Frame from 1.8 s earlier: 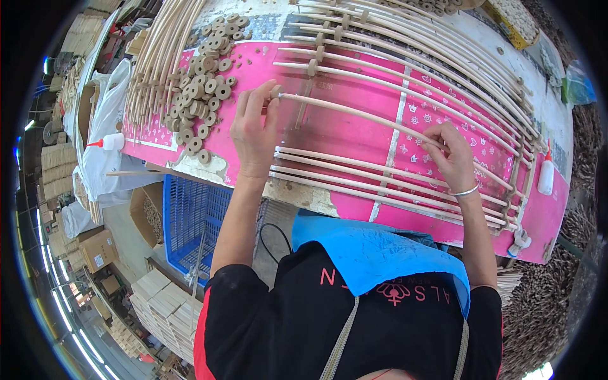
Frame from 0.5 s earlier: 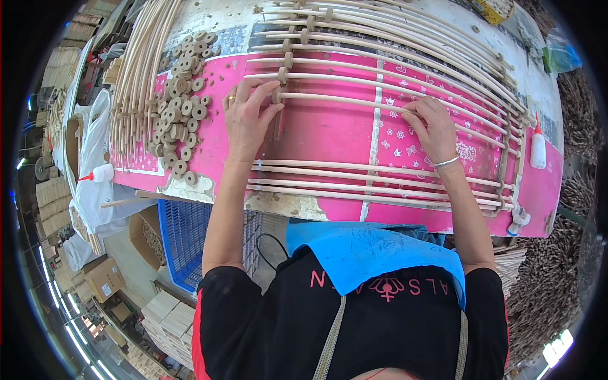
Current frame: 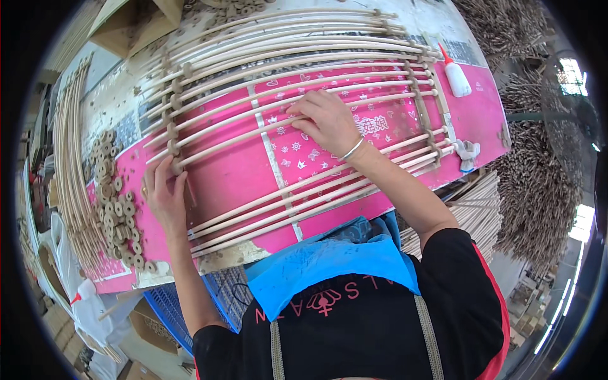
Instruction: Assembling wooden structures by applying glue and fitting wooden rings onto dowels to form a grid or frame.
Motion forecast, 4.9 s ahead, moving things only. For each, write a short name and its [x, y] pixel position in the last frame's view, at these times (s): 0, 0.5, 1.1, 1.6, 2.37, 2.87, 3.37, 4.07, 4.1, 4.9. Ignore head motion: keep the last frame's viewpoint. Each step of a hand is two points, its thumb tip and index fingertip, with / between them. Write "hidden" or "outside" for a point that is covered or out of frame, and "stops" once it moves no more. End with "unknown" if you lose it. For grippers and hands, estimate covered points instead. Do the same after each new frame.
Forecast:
long pointed wooden dowel: [285, 123] [289, 122] [278, 102] [273, 105] [265, 105] stops
long pointed wooden dowel: [304, 183] [304, 183] [304, 183] [304, 183] [304, 183] [298, 176] [286, 164] [280, 148] [283, 146] [276, 121]
brown wooden ring: [177, 166] [177, 166] [168, 153] stops
brown wooden ring: hidden hidden hidden hidden hidden [147, 216] [161, 225] [164, 209] [162, 209] [165, 171]
left hand: [183, 173]/[169, 156] [181, 176]/[168, 158] [167, 179]/[142, 164] [171, 185]/[150, 172] [139, 211]/[125, 199] [150, 222]/[142, 211] [156, 233]/[156, 219] [159, 217]/[168, 210] [158, 217]/[165, 206] [157, 197]/[150, 189]
right hand: [295, 122]/[294, 112] [293, 124]/[293, 116] [308, 93]/[306, 86] [317, 77]/[314, 70] [323, 85]/[316, 75] [326, 175]/[322, 166] [324, 164]/[324, 159] [319, 157]/[319, 145] [316, 157]/[316, 144] [303, 121]/[305, 115]

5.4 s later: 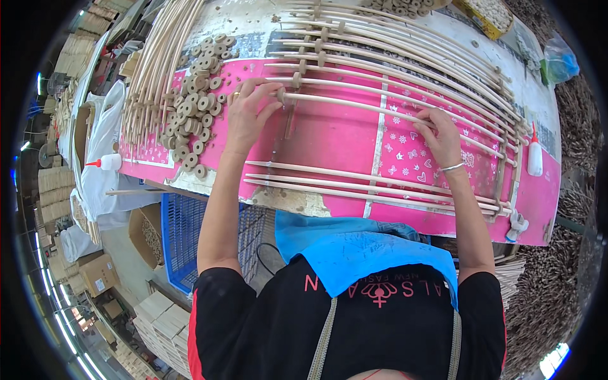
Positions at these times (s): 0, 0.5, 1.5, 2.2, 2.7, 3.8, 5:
long pointed wooden dowel: [391, 113] [391, 111] [389, 95] stops
long pointed wooden dowel: [381, 180] [381, 180] [381, 180] [381, 180] [378, 178] [373, 148] [397, 126]
brown wooden ring: [281, 94] [291, 95] [295, 85] stops
brown wooden ring: hidden hidden hidden hidden hidden [247, 127] [272, 106]
left hand: [278, 105]/[279, 87] [288, 105]/[288, 87] [222, 121]/[214, 106] [205, 137]/[198, 124] [207, 109]/[206, 94] [237, 129]/[245, 120] [252, 115]/[252, 109]
right hand: [416, 122]/[419, 118] [417, 122]/[422, 113] [437, 105]/[439, 101] [405, 175]/[408, 163] [401, 183]/[405, 174] [407, 158]/[409, 153] [402, 130]/[407, 126]

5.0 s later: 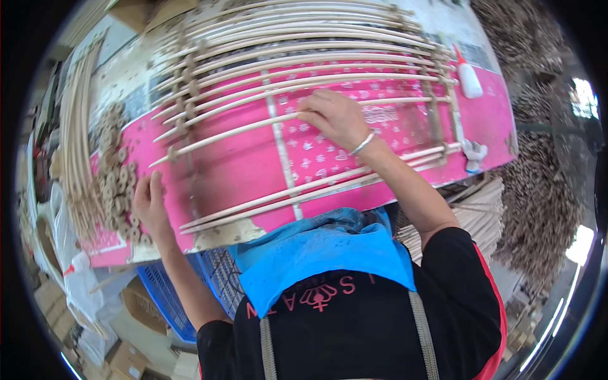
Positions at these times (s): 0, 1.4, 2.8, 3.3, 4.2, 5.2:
long pointed wooden dowel: [295, 116] [287, 105] [293, 103] stops
long pointed wooden dowel: [313, 184] [313, 184] [292, 139] [295, 128] [283, 129] [288, 125]
brown wooden ring: [172, 155] [182, 144] stops
brown wooden ring: hidden hidden [148, 182] [151, 183] [163, 175] [170, 169]
left hand: [160, 171]/[159, 165] [177, 155]/[165, 139] [143, 190]/[149, 177] [145, 189]/[153, 178] [158, 181]/[165, 175] [165, 179]/[170, 172]
right hand: [301, 117]/[306, 110] [305, 103]/[308, 96] [325, 144]/[322, 138] [324, 137]/[321, 131] [314, 132]/[316, 126] [307, 131]/[309, 125]

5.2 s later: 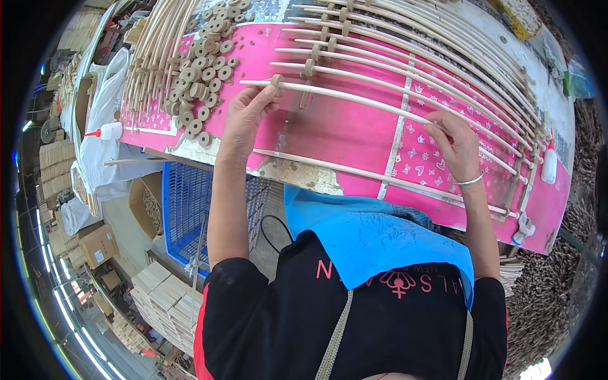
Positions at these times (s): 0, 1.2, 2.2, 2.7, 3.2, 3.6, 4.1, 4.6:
long pointed wooden dowel: [399, 111] [405, 110] [429, 102] [433, 107] [419, 122] [410, 119] [407, 111] [404, 108]
brown wooden ring: [276, 85] [260, 81] [270, 79] [274, 81] [251, 87] [247, 85] [261, 81] [269, 78]
white glue bottle with red nozzle: [549, 163] [555, 144] [358, 82] [367, 87] [549, 138] [545, 161] [549, 164] [549, 164]
left hand: [266, 90]/[273, 87] [246, 83]/[258, 75] [253, 80]/[267, 71] [258, 81]/[271, 71] [241, 90]/[250, 77] [249, 96]/[247, 75] [247, 81]/[260, 74] [258, 78]/[270, 72]
right hand: [428, 127]/[430, 123] [552, 156]/[554, 154] [377, 100]/[379, 64] [382, 104]/[385, 70] [545, 144]/[555, 146] [542, 164]/[550, 175] [455, 136]/[461, 120] [455, 134]/[456, 126]

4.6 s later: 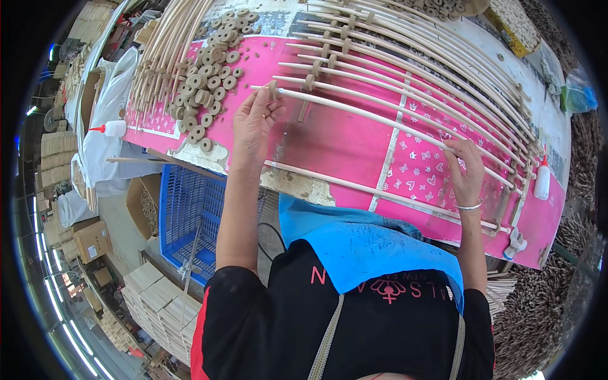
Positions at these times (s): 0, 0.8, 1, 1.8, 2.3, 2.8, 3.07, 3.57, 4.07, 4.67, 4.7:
long pointed wooden dowel: [383, 194] [383, 194] [383, 194] [383, 194] [383, 194] [383, 194] [383, 194] [385, 189] [388, 173] [386, 160] [386, 160]
brown wooden ring: [272, 90] [288, 95] [297, 95] [307, 98] stops
brown wooden ring: hidden hidden hidden hidden hidden hidden hidden [207, 120] [215, 109] [248, 116] [249, 115]
left hand: [261, 90]/[273, 85] [274, 90]/[286, 92] [276, 103]/[267, 97] [297, 108]/[302, 90] [299, 108]/[303, 88] [293, 107]/[296, 88] [213, 105]/[211, 94] [211, 123]/[202, 110] [211, 116]/[215, 108] [237, 115]/[250, 111] [237, 115]/[250, 111]
right hand: [447, 151]/[448, 143] [439, 150]/[442, 145] [438, 149]/[441, 144] [431, 144]/[434, 141] [430, 142]/[435, 141] [444, 151]/[449, 142] [423, 211]/[428, 198] [423, 204]/[427, 200] [434, 199]/[436, 194] [439, 188]/[440, 182] [439, 188]/[440, 182]

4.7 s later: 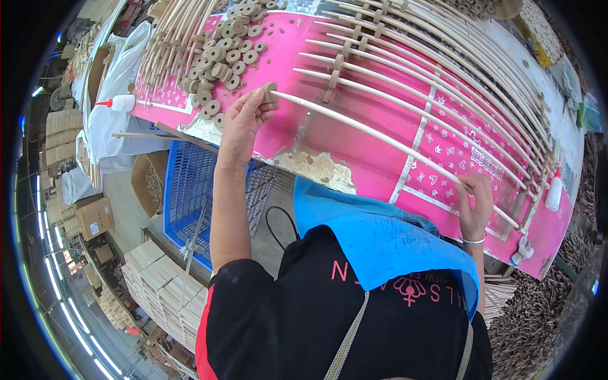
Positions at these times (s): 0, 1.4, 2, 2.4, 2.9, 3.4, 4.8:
brown wooden ring: [270, 92] [289, 88] [268, 87] [290, 90] [296, 91] [299, 91] [283, 87]
white glue bottle with red nozzle: [554, 192] [554, 192] [550, 189] [559, 172] [406, 110] [382, 103] [553, 189]
left hand: [258, 90]/[271, 88] [281, 94]/[291, 83] [260, 86]/[270, 77] [276, 85]/[289, 80] [280, 86]/[295, 81] [283, 84]/[299, 82] [265, 82]/[278, 76]
right hand: [459, 185]/[461, 180] [458, 173]/[460, 170] [549, 190]/[560, 203] [556, 183]/[557, 180] [414, 133]/[426, 93] [396, 124]/[403, 87] [548, 182]/[556, 192]

